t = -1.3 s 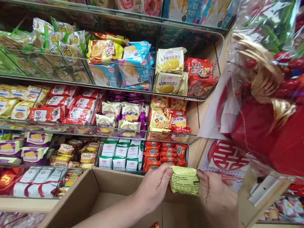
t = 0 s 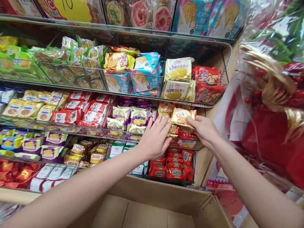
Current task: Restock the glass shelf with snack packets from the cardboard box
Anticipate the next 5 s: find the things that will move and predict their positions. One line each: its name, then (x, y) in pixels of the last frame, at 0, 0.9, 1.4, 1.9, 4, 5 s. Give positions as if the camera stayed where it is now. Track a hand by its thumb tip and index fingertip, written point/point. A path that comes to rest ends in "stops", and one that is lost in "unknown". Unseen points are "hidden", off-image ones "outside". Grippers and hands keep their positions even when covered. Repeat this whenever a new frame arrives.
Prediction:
yellow walnut cookie packet: (183, 118) (187, 109) stops
left hand: (169, 138)/(171, 122) (176, 126)/(173, 110) (175, 127)/(173, 112) (175, 127)/(173, 112) (172, 141)/(182, 130) (172, 156)/(177, 147)
right hand: (186, 114)/(185, 116) (188, 119)/(186, 115) (183, 129)/(185, 119) (180, 124)/(182, 116) unknown

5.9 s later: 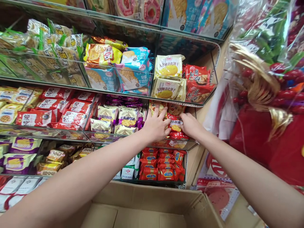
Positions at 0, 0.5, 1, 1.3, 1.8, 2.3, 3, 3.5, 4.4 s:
red walnut cookie packet: hidden hidden hidden outside outside outside (185, 201) (204, 180) (195, 112)
left hand: (172, 129)/(171, 120) (172, 129)/(171, 120) (173, 130)/(172, 120) (176, 130)/(177, 117) (175, 130)/(175, 118) (172, 191)/(188, 179) (179, 184)/(180, 183) (192, 125)/(190, 114) (182, 127)/(180, 112)
right hand: (180, 125)/(179, 120) (182, 125)/(176, 117) (182, 130)/(180, 129) (180, 160)/(175, 155) unknown

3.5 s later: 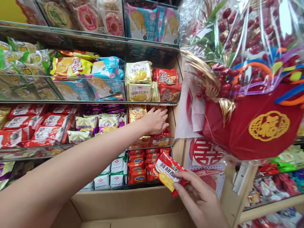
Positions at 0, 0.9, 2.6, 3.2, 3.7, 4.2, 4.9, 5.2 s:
red walnut cookie packet: (169, 172) (169, 112) (167, 127) stops
yellow walnut cookie packet: outside outside outside outside (104, 209) (110, 206) (136, 166) (156, 116)
left hand: (169, 124)/(168, 115) (163, 127)/(160, 113) outside outside (123, 202)/(119, 203) (126, 179)/(122, 191) (142, 169)/(141, 152) (149, 127)/(151, 117)
right hand: (178, 186)/(174, 176) (171, 121)/(168, 121) outside outside (145, 198)/(137, 195) (141, 202)/(142, 188) (158, 164)/(163, 153) (161, 120)/(166, 119)

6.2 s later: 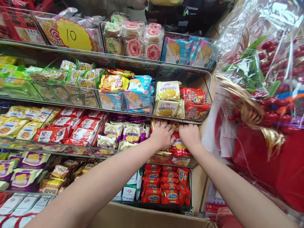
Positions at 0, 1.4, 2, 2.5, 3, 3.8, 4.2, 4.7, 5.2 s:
red walnut cookie packet: hidden hidden hidden hidden outside outside outside (176, 210) (183, 142)
left hand: (176, 137)/(176, 127) (169, 145)/(166, 127) (168, 149)/(170, 133) unknown
right hand: (183, 129)/(182, 130) (186, 143)/(181, 137) unknown

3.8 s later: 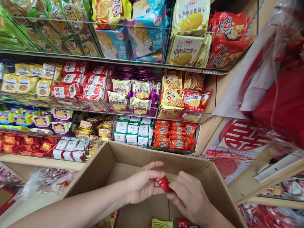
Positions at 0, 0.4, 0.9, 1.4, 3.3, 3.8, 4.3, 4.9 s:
red walnut cookie packet: (164, 183) (167, 173) (181, 146) (194, 96) (196, 100) stops
red walnut cookie packet: (186, 224) (186, 224) hidden hidden hidden (176, 183) (197, 140) (222, 117)
left hand: (168, 173)/(164, 164) (171, 172)/(164, 152) (171, 151)/(173, 137) (191, 105)/(190, 91) (189, 107)/(188, 95) (185, 106)/(190, 93) (203, 143)/(194, 135) (191, 118)/(196, 106)
right hand: (173, 193)/(171, 192) (172, 166)/(168, 159) (191, 150)/(190, 137) (196, 98)/(203, 87) unknown

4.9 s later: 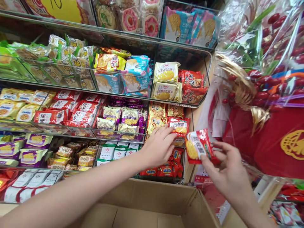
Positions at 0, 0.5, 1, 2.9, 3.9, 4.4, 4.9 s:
red walnut cookie packet: (199, 146) (193, 116) (186, 115) stops
yellow walnut cookie packet: outside outside outside outside outside outside (155, 191)
left hand: (175, 147)/(178, 135) (182, 126)/(177, 113) (182, 126)/(176, 113) (182, 125)/(177, 113) outside outside/(144, 218) (150, 169)/(147, 180)
right hand: (201, 155)/(209, 143) (191, 119)/(194, 112) (187, 115)/(189, 109) (180, 174)/(173, 165) outside outside (167, 169)/(166, 178)

